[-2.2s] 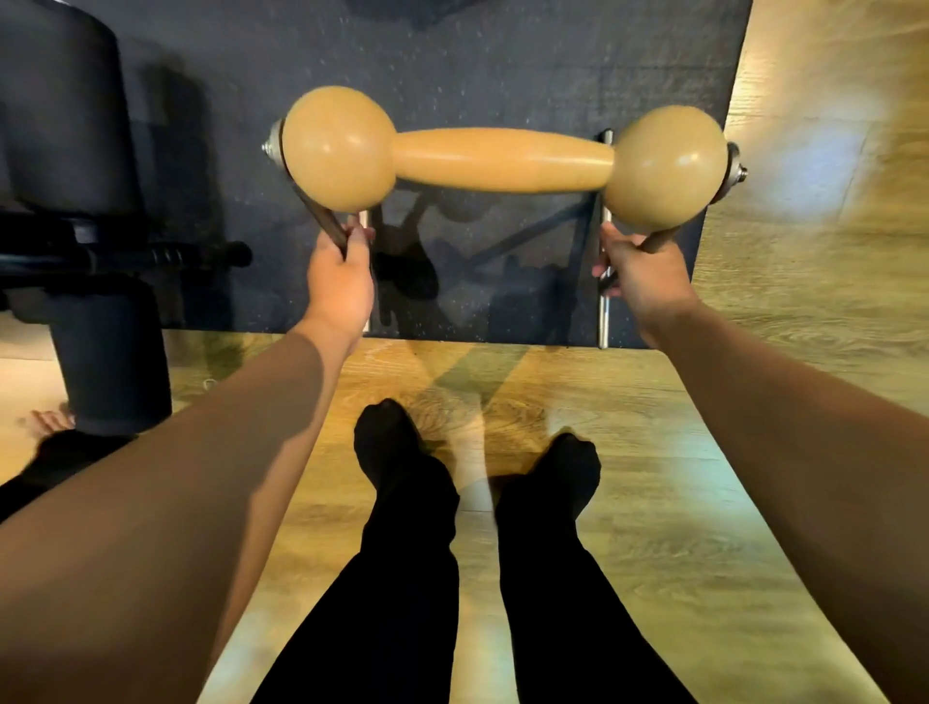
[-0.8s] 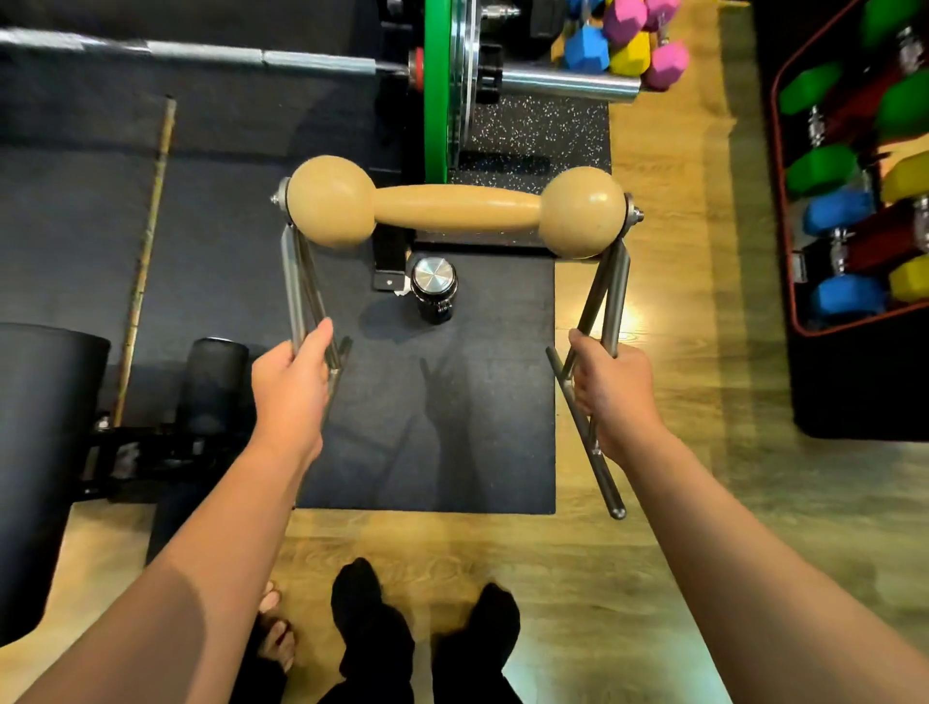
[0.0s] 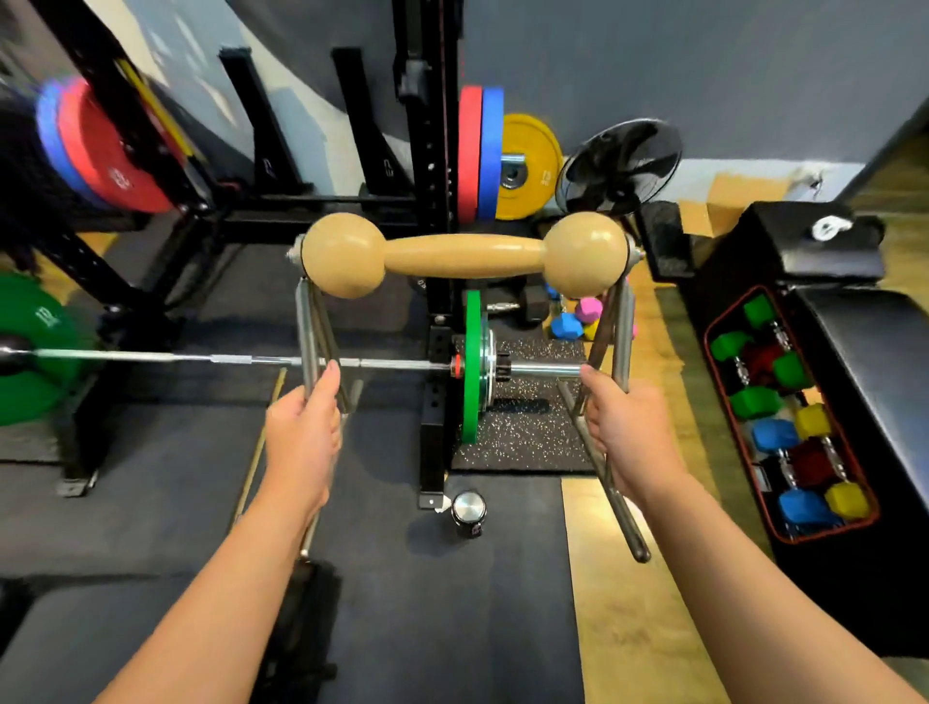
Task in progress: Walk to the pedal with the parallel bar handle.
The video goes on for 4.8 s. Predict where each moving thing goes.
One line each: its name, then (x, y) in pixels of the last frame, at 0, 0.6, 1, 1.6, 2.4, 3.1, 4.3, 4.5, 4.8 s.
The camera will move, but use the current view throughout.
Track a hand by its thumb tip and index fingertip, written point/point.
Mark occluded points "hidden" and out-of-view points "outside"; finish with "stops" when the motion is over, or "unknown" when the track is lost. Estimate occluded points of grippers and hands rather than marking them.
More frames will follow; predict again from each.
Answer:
wooden parallel bar handle with metal legs: (464, 257) outside hidden hidden hidden hidden hidden hidden hidden
left hand: (334, 367)/(314, 412) outside unknown
right hand: (581, 368)/(602, 403) outside unknown

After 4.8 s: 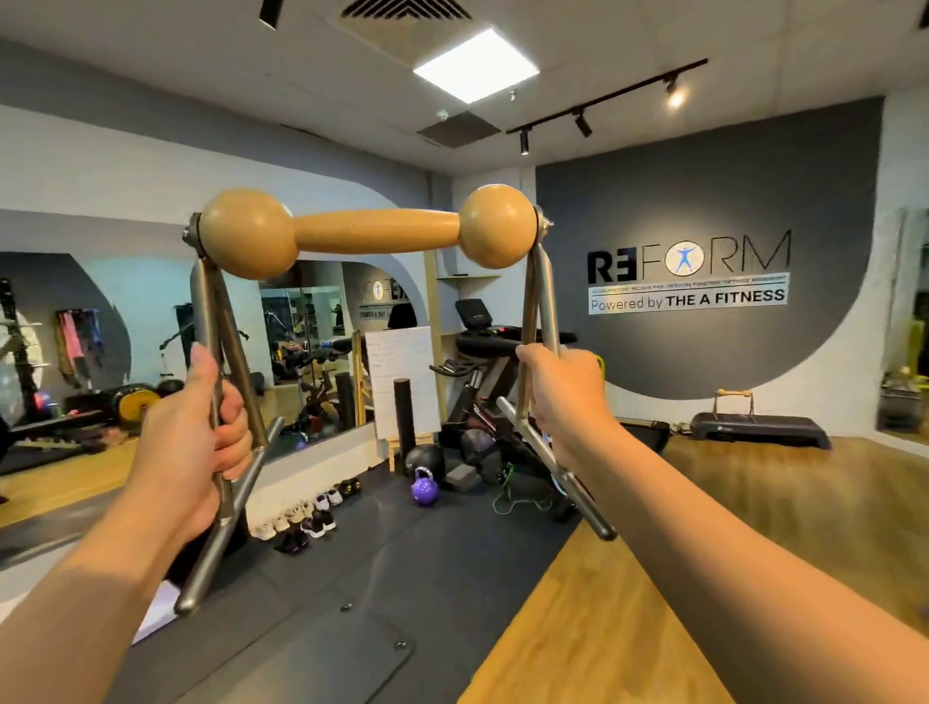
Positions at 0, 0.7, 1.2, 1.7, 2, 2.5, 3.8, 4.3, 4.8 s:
wooden parallel bar handle with metal legs: (377, 231) (511, 278) (549, 284) (576, 277) (601, 282) (631, 283) (697, 282) (714, 282) (739, 286)
left hand: (204, 344)/(228, 414) (450, 322)/(455, 349) (503, 316)/(506, 336) (536, 301)/(538, 317) (563, 305)/(566, 318) (598, 303)/(599, 315) (670, 297)/(670, 307) (688, 296)/(688, 304) (714, 301)/(715, 308)
right hand: (523, 347)/(526, 368) (578, 328)/(582, 338) (594, 319)/(597, 327) (616, 310)/(615, 316) (637, 309)/(634, 317) (662, 306)/(659, 312) (724, 298)/(723, 304) (736, 298)/(736, 303) (762, 301)/(762, 305)

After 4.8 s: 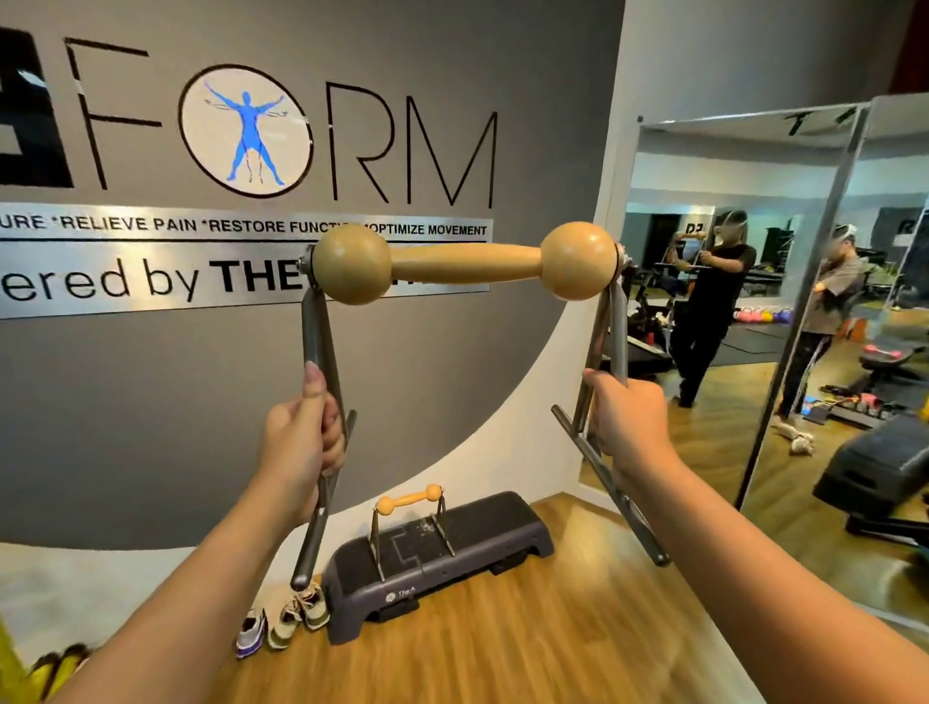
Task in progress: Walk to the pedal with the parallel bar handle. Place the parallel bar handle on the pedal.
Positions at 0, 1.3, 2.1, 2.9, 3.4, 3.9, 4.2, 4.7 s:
wooden parallel bar handle with metal legs: (466, 263) (512, 288) (493, 341) (491, 427) (484, 467) (483, 480) (482, 484) (485, 490)
left hand: (316, 366)/(330, 422) (458, 324)/(473, 343) (462, 370)/(468, 375) (462, 455)/(471, 451) (459, 493)/(465, 490) (457, 505)/(461, 504) (457, 509)/(463, 504) (457, 513)/(465, 507)
right hand: (587, 370)/(594, 398) (556, 320)/(560, 332) (526, 360)/(532, 364) (522, 436)/(526, 441) (515, 472)/(519, 479) (512, 484)/(517, 495) (511, 488)/(516, 498) (513, 494)/(517, 500)

